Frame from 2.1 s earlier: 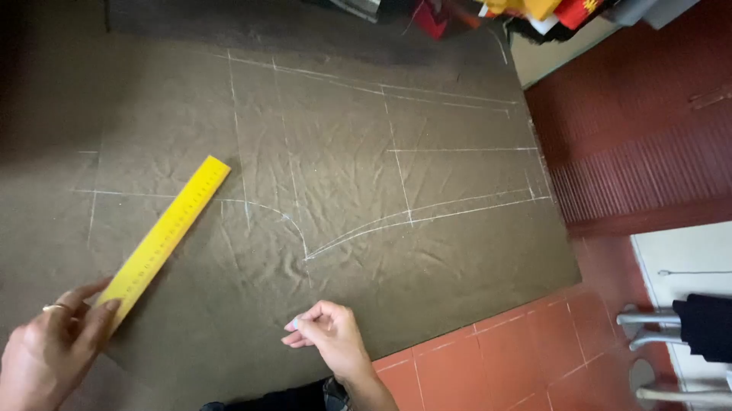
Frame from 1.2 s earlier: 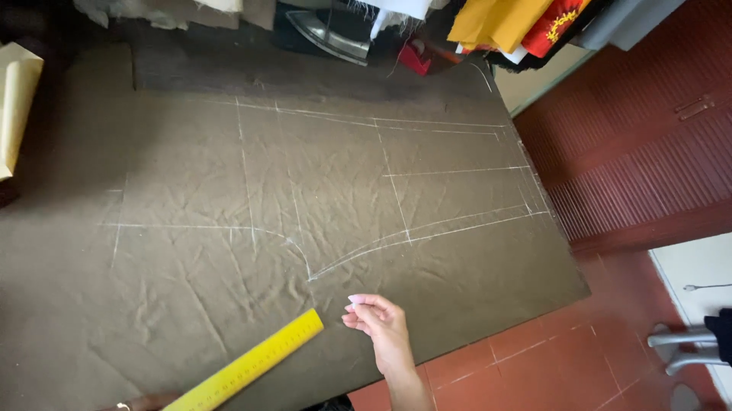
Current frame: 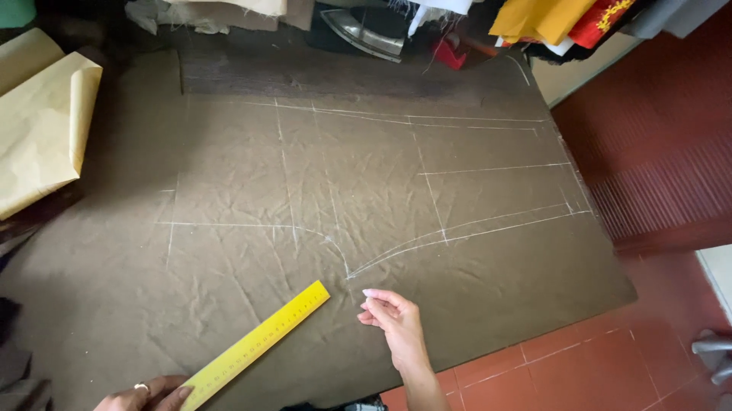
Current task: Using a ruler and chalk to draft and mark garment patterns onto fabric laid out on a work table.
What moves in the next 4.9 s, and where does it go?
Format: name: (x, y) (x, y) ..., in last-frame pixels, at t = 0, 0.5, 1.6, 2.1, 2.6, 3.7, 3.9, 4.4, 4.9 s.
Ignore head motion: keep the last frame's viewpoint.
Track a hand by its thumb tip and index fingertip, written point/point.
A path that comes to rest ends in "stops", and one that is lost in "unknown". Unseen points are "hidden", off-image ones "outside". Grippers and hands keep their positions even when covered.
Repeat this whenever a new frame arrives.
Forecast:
yellow ruler: (238, 356) (249, 348) hidden (126, 297) (262, 248) (269, 243) stops
small piece of white tailor's chalk: (368, 296) (371, 295) (371, 300) (318, 299) (420, 237) (420, 227) (419, 226) (419, 225) (226, 229)
left hand: (188, 390)/(187, 385) (194, 381)/(197, 375) (52, 315)/(49, 308) (107, 303)/(83, 314) (100, 260)/(84, 257) (110, 257)/(105, 261) (111, 256)/(107, 260) (111, 255)/(107, 258) (236, 276)/(234, 254)
right hand: (368, 302)/(366, 293) (371, 299)/(369, 295) (374, 302)/(370, 303) (319, 302)/(317, 303) (421, 238)/(423, 234) (421, 228)/(421, 227) (420, 227)/(420, 227) (419, 226)/(421, 229) (224, 230)/(229, 228)

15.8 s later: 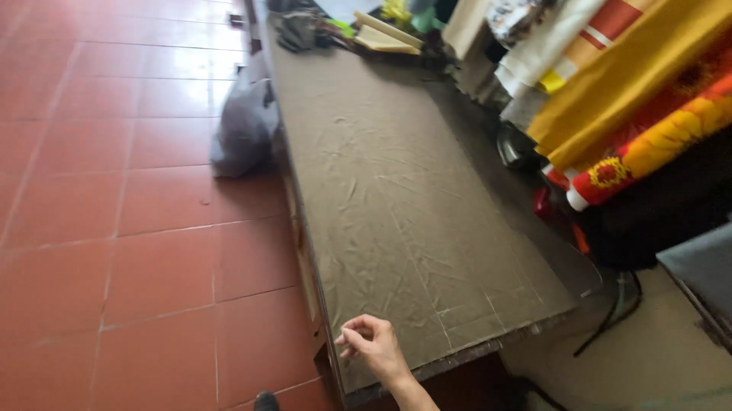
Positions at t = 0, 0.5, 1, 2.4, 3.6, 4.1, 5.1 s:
yellow ruler: hidden hidden hidden (532, 277) (527, 289) (525, 291) (501, 239)
small piece of white tailor's chalk: (342, 331) (319, 258) (379, 276) (432, 326) (446, 323) (443, 325) hidden
right hand: (343, 329)/(342, 334) (318, 256)/(318, 262) (380, 277)/(377, 281) (433, 324)/(429, 327) (449, 323)/(443, 325) (445, 325)/(441, 323) (387, 305)/(384, 307)

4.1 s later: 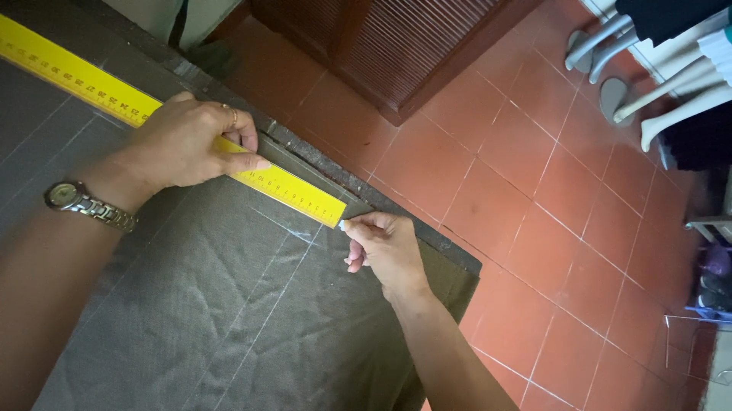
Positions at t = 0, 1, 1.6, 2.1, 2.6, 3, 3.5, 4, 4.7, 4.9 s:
yellow ruler: (149, 113) (111, 250) outside outside outside outside outside outside outside outside
small piece of white tailor's chalk: (342, 225) hidden (353, 394) outside outside outside outside outside outside outside
left hand: (264, 168)/(246, 160) (296, 294)/(281, 285) outside outside outside outside outside outside outside outside
right hand: (344, 224)/(339, 229) (392, 319)/(392, 317) (355, 395)/(361, 394) outside outside outside outside outside outside outside

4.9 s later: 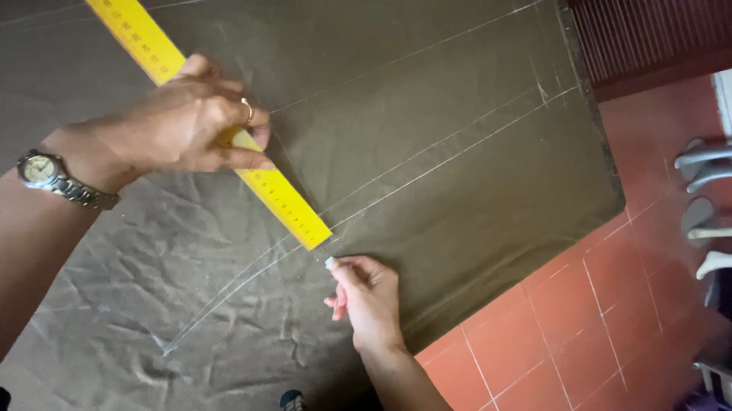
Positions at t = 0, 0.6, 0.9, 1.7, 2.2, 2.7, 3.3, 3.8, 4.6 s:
yellow ruler: (174, 72) (182, 83) (187, 88) (189, 86) (191, 87) (176, 90) (141, 111) (141, 111) (32, 150)
small piece of white tailor's chalk: (331, 263) (321, 256) (318, 256) (312, 257) (314, 258) (262, 297) (292, 274) (289, 275) (275, 309)
left hand: (267, 171)/(252, 149) (269, 183)/(251, 164) (272, 186)/(252, 168) (271, 186)/(250, 167) (270, 186)/(252, 167) (262, 187)/(242, 168) (236, 205)/(212, 188) (236, 204)/(211, 186) (186, 220)/(167, 201)
right hand: (328, 261)/(325, 266) (323, 254)/(320, 262) (319, 254)/(315, 263) (314, 256)/(309, 265) (316, 256)/(310, 264) (263, 291)/(264, 304) (294, 272)/(291, 283) (290, 272)/(287, 284) (274, 310)/(277, 315)

